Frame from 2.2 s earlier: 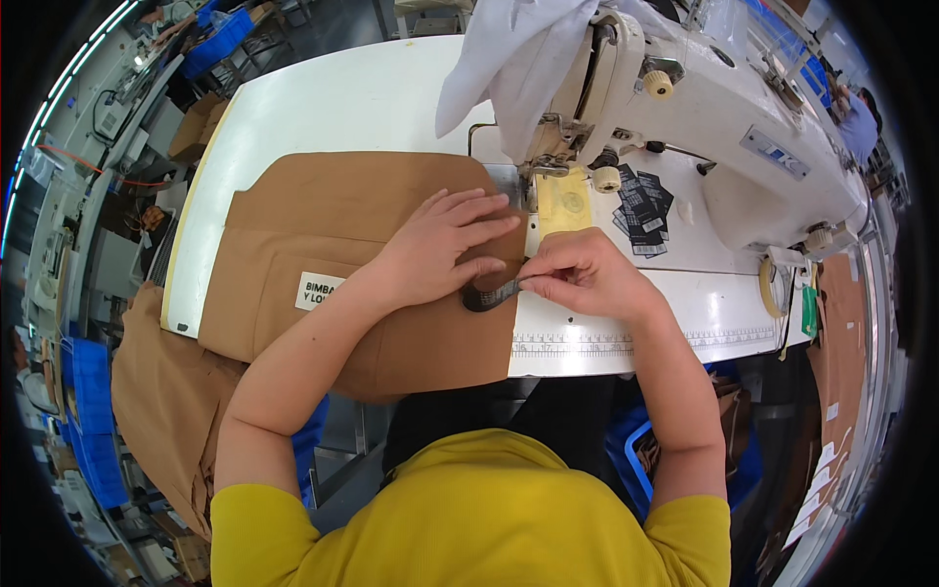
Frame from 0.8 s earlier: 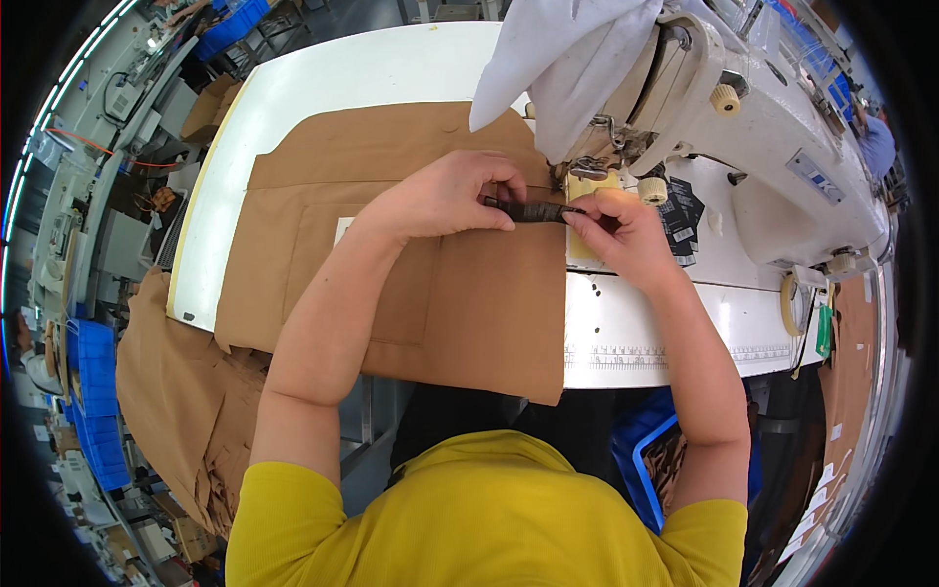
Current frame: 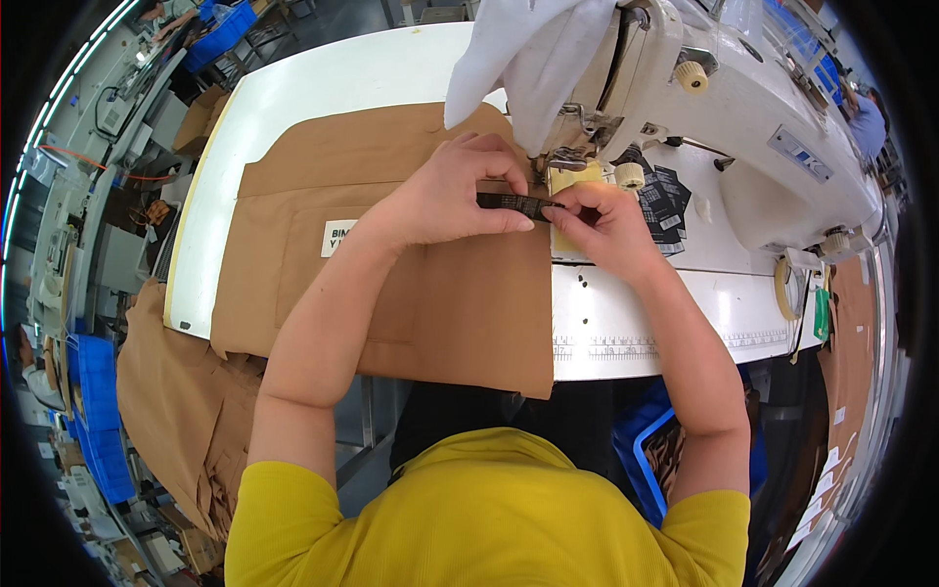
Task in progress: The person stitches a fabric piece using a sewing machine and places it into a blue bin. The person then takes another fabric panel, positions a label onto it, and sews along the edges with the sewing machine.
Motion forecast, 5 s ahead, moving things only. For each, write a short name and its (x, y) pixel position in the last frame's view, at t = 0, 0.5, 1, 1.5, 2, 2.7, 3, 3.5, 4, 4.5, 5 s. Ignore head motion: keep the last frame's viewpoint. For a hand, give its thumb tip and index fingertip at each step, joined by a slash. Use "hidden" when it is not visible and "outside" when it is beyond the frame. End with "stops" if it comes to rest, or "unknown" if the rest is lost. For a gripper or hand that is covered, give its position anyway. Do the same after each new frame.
black printed label: (514, 204) (525, 218) (527, 227) stops
left hand: (514, 216)/(511, 197) (521, 215)/(509, 210) (519, 218)/(505, 213) stops
right hand: (550, 214)/(551, 209) (571, 214)/(570, 203) (586, 204)/(599, 201) (571, 241)/(573, 232) (575, 245)/(576, 236) (578, 260)/(573, 248) (575, 261)/(572, 247) (575, 261)/(573, 249) (575, 265)/(571, 249) (571, 265)/(566, 246) (567, 270)/(556, 243)

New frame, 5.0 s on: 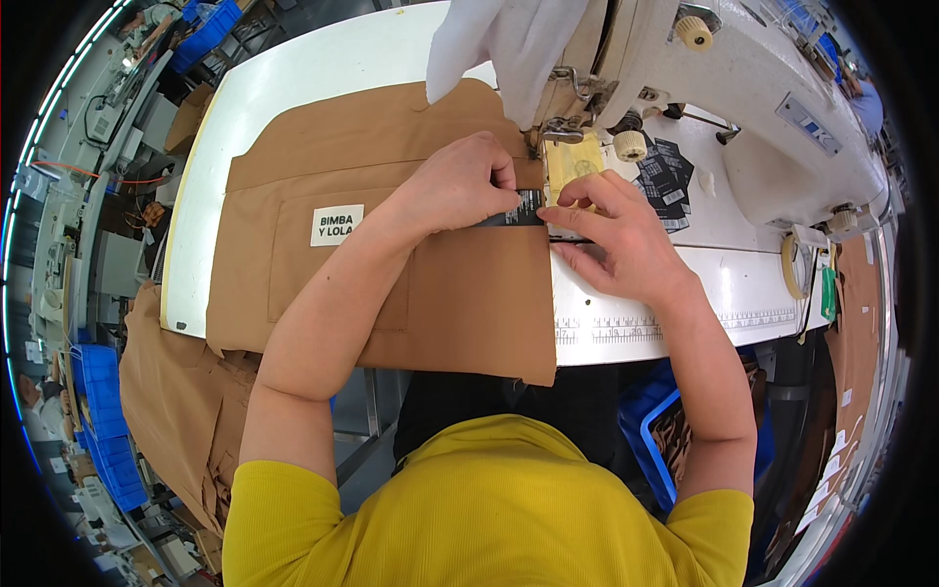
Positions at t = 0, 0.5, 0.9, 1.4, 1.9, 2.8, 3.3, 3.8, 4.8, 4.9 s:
brown fabric panel with white logo patch: (373, 223) (373, 223) (377, 228) (378, 214) (380, 209) (381, 206) (380, 203) (381, 197) (351, 228) (351, 228)
black printed label: (524, 210) (524, 209) (531, 206) (526, 180) (526, 175) (527, 174) (530, 165) (522, 149) (452, 198) (452, 198)
left hand: (512, 203)/(492, 197) (514, 206)/(496, 197) (509, 224)/(520, 210) (506, 198)/(523, 183) (503, 191)/(520, 174) (503, 194)/(521, 175) (500, 186)/(520, 174) (498, 163)/(514, 159) (231, 365)/(206, 353) (208, 442)/(181, 429)
right hand: (566, 249)/(552, 221) (558, 249)/(551, 223) (560, 250)/(552, 222) (557, 227)/(546, 192) (555, 224)/(546, 187) (554, 229)/(547, 189) (557, 223)/(547, 186) (553, 217)/(546, 179) (593, 202)/(613, 216) (591, 196)/(611, 207)

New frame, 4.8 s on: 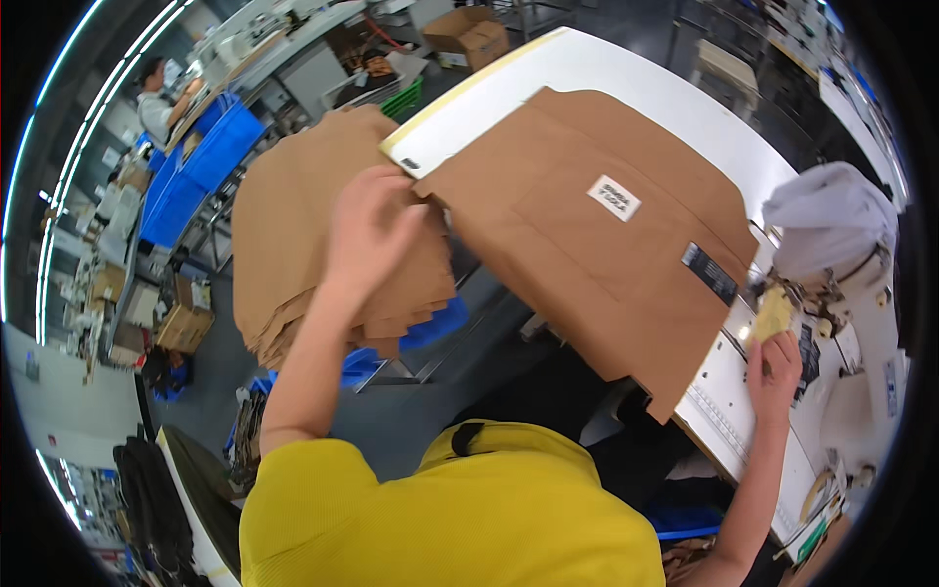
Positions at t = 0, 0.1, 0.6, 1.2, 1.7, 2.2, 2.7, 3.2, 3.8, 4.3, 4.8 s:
brown fabric panel with white tape strip: (315, 220) (314, 213) (308, 219) (278, 240) (419, 219) (467, 259) (631, 222) (602, 251) (621, 265) stops
left hand: (441, 229)/(432, 201) (324, 265)/(305, 233) (344, 277)/(339, 244) (367, 238)/(376, 228) (347, 297)/(337, 285) (512, 354)/(480, 286) (545, 26)/(544, 16) (693, 242)/(686, 225) (706, 279)/(704, 270) (710, 304)/(706, 295) (706, 316)/(701, 297)
right hand: (755, 335)/(760, 353) (756, 330)/(761, 347) (758, 323)/(765, 342) (597, 333)/(630, 257) (491, 256)/(483, 231) (539, 218)/(543, 197) (595, 320)/(591, 316) (697, 359)/(692, 367) (715, 308)/(723, 297) (725, 316)/(730, 310) (725, 314)/(729, 317)

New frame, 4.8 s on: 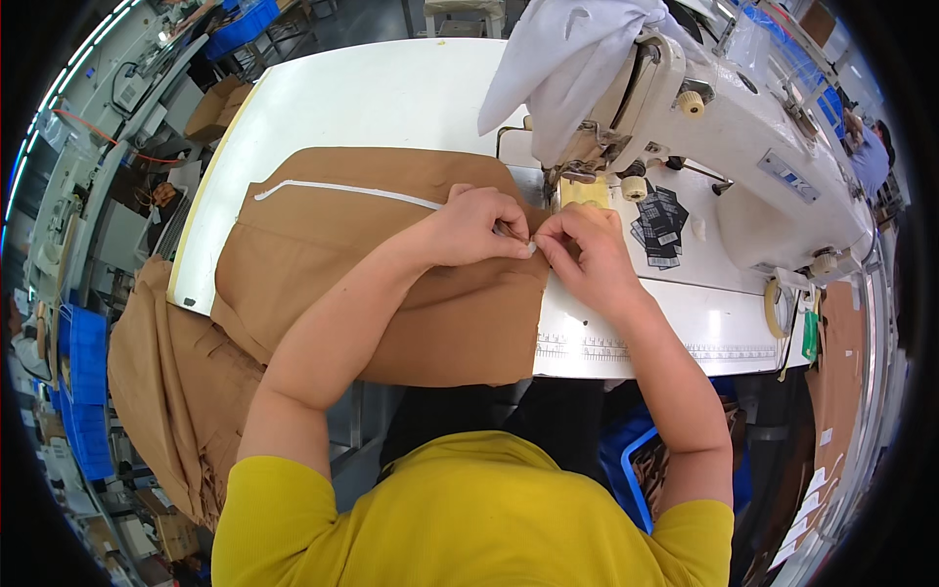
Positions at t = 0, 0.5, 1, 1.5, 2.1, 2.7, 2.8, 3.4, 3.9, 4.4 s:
brown fabric panel with white logo patch: (393, 166) (393, 166) (393, 166) (402, 167) (385, 161) (387, 162) (387, 163) (388, 163) (387, 163) (415, 164)
left hand: (525, 257)/(511, 242) (532, 252)/(518, 242) (523, 232)/(517, 234) (512, 217)/(507, 206) (514, 223)/(507, 217) (513, 223)/(502, 229) (513, 224)/(502, 231) (527, 234)/(513, 233) (518, 231)/(515, 229) (527, 269)/(532, 252)
right hand: (544, 243)/(550, 243) (540, 238)/(544, 242) (595, 245)/(578, 231) (558, 236)/(545, 246) (549, 233)/(543, 222) (548, 228)/(547, 238) (545, 229)/(549, 239) (530, 240)/(542, 244) (540, 245)/(551, 240) (551, 226)/(554, 218)

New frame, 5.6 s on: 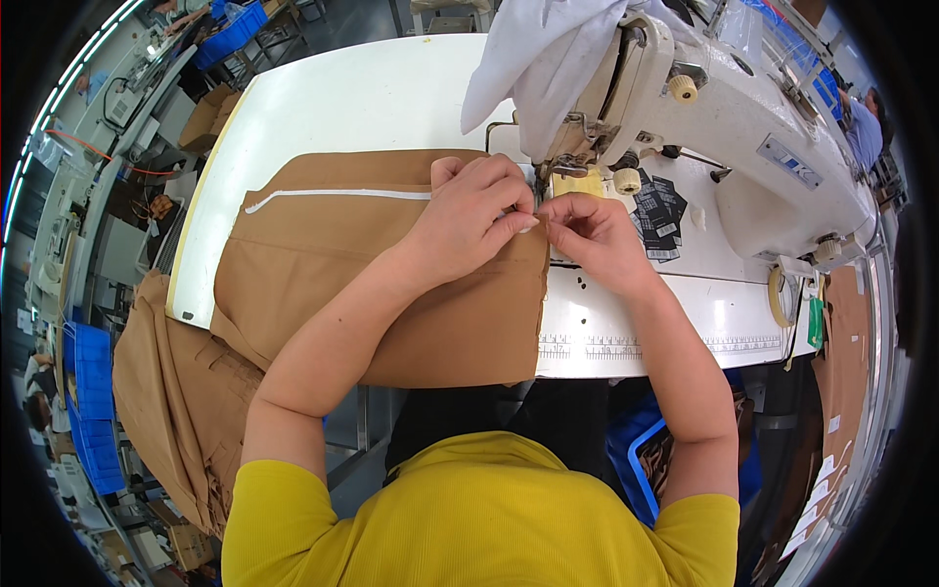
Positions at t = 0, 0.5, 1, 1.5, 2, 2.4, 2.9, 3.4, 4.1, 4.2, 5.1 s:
left hand: (528, 220)/(517, 215) (531, 221)/(516, 215) (517, 236)/(509, 219) (514, 234)/(518, 209) (516, 227)/(522, 212) (512, 234)/(509, 229) (512, 239)/(509, 233) (512, 233)/(514, 227) (514, 229)/(516, 222) stops

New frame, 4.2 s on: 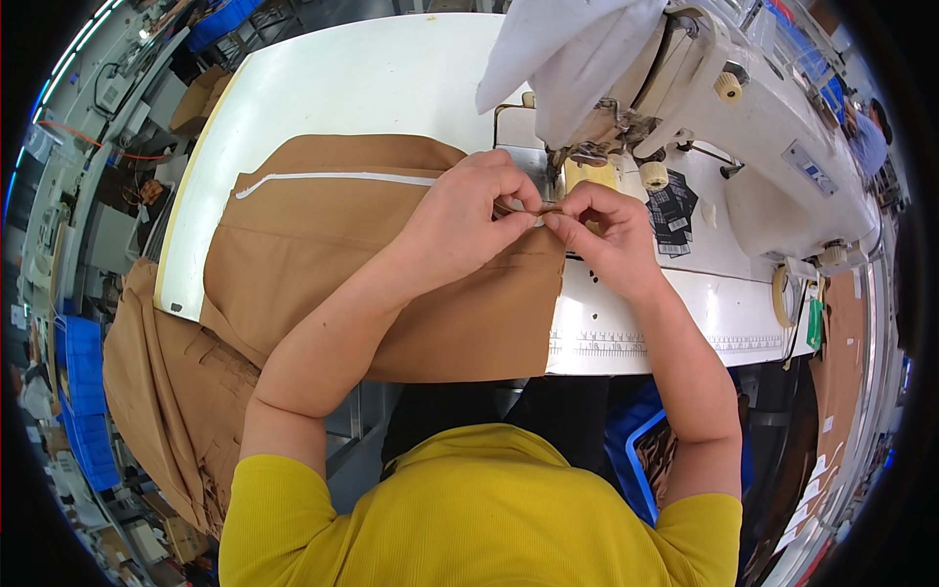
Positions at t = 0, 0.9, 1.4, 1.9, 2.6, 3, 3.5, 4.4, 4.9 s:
brown fabric panel with white logo patch: (367, 153) (373, 150) (375, 149) (364, 145) (365, 161) (376, 143) (383, 144) (383, 145) (392, 129)
brown fabric panel with white tape strip: (381, 271) (382, 271) (382, 272) (387, 272) (376, 277) (384, 265) (384, 260) (385, 260) (389, 250)
left hand: (525, 220)/(528, 212) (530, 215)/(531, 212) (542, 230)/(535, 216) (526, 182)/(515, 180) (542, 204)/(536, 202) (539, 194)/(531, 189) (537, 187)/(529, 181) (522, 228)/(544, 204) (531, 218)/(550, 196)
right hand: (550, 222)/(560, 226) (550, 220)/(552, 218) (551, 218)/(558, 220) (514, 273)/(510, 272) (563, 258)/(545, 240) (565, 242)/(548, 220) (560, 241)/(558, 228) (557, 238)/(555, 224) (566, 226)/(565, 214)

